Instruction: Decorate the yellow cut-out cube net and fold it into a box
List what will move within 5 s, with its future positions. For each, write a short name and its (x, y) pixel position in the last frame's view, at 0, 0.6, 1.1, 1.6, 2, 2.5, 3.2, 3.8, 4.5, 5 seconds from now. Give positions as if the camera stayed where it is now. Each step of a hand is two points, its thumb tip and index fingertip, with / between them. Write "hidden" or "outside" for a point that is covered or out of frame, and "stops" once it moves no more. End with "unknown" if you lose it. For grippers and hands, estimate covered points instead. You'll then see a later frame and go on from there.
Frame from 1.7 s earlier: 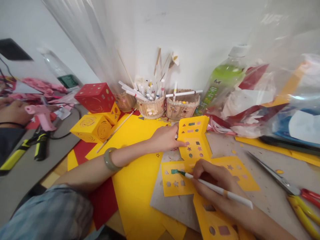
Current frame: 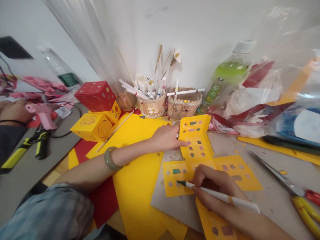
white marker with green tip: (219, 195) (218, 198) (216, 198) (219, 199) (219, 196) (220, 197) (220, 196) (221, 195) (221, 188) (221, 193)
right hand: (192, 186)/(200, 194) (191, 188)/(199, 196) (191, 188)/(199, 197) (192, 191)/(201, 197) (193, 191)/(198, 195) (191, 190)/(202, 195) (191, 188)/(203, 195) (193, 187)/(204, 193) (194, 177)/(202, 185) (191, 181)/(201, 190)

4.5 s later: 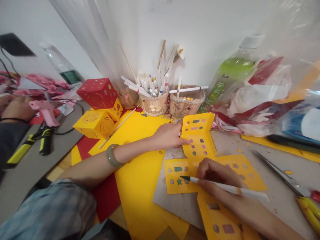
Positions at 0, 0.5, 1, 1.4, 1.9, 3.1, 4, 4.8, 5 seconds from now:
white marker with green tip: (225, 187) (225, 192) (233, 182) (255, 168) (307, 158) (292, 171) (301, 172) (292, 174) (291, 176)
left hand: (193, 142)/(188, 125) (193, 142)/(187, 127) (193, 143)/(187, 125) (193, 142)/(188, 125) (193, 140)/(189, 128) (188, 136)/(186, 131) (188, 135)/(187, 127) (188, 136)/(187, 129) (188, 136)/(186, 131)
right hand: (197, 176)/(205, 184) (194, 179)/(203, 189) (201, 169)/(210, 180) (241, 150)/(238, 168) (285, 142)/(290, 154) (264, 154)/(274, 168) (257, 163)/(279, 172) (246, 163)/(263, 170) (248, 163)/(264, 171)

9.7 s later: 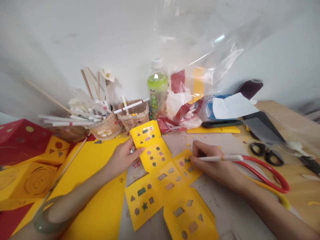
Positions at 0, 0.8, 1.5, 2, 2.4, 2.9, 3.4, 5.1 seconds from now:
white marker with green tip: (215, 159) (245, 147) (223, 178) (221, 180) (220, 180) (219, 180) (220, 181) (215, 170)
yellow cut-out cube net: (169, 179) (169, 180) (168, 179) (168, 180) (168, 180) (168, 179) (167, 179) (162, 170)
left hand: (143, 148)/(141, 145) (144, 148)/(142, 145) (143, 148)/(142, 145) (143, 148)/(141, 145) (144, 148)/(141, 145) (143, 148)/(142, 146) (143, 148)/(142, 147) (120, 130)/(122, 124)
right hand: (194, 157)/(200, 160) (205, 139)/(217, 151) (194, 169)/(206, 177) (191, 171)/(202, 179) (191, 172)/(200, 178) (189, 171)/(200, 179) (189, 173)/(200, 180) (187, 162)/(196, 168)

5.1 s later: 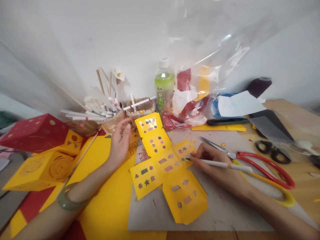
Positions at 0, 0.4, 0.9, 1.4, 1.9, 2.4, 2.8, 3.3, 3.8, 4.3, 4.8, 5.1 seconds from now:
white marker with green tip: (218, 164) (219, 156) (242, 155) (202, 170) (200, 177) (200, 177) (202, 178) (201, 177) (202, 177) (201, 176) (203, 176) (203, 176)
yellow cut-out cube net: (168, 163) (167, 160) (166, 153) stops
left hand: (129, 125)/(131, 120) (172, 212)/(177, 200) (167, 199)/(170, 187) (167, 197)/(168, 189) stops
right hand: (192, 156)/(200, 162) (194, 148)/(203, 156) (205, 142)/(215, 151) (175, 168)/(187, 171) (174, 174)/(186, 178) stops

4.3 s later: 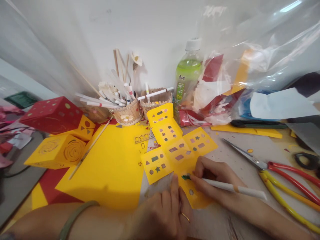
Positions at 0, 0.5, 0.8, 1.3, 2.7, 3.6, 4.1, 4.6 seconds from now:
white marker with green tip: (225, 186) (229, 186) (229, 186) (229, 185) (234, 184) (229, 188) (289, 163) (240, 175)
left hand: (183, 199)/(182, 190) (183, 199)/(182, 190) (182, 198)/(181, 190) (183, 200)/(182, 189) (183, 200)/(182, 190) (183, 200)/(182, 191) (182, 202)/(183, 189) (179, 206)/(181, 191)
right hand: (192, 176)/(205, 184) (192, 175)/(206, 183) (193, 175)/(207, 183) (195, 175)/(206, 182) (197, 173)/(210, 181) (193, 176)/(206, 184) (238, 140)/(248, 156) (211, 166)/(234, 175)

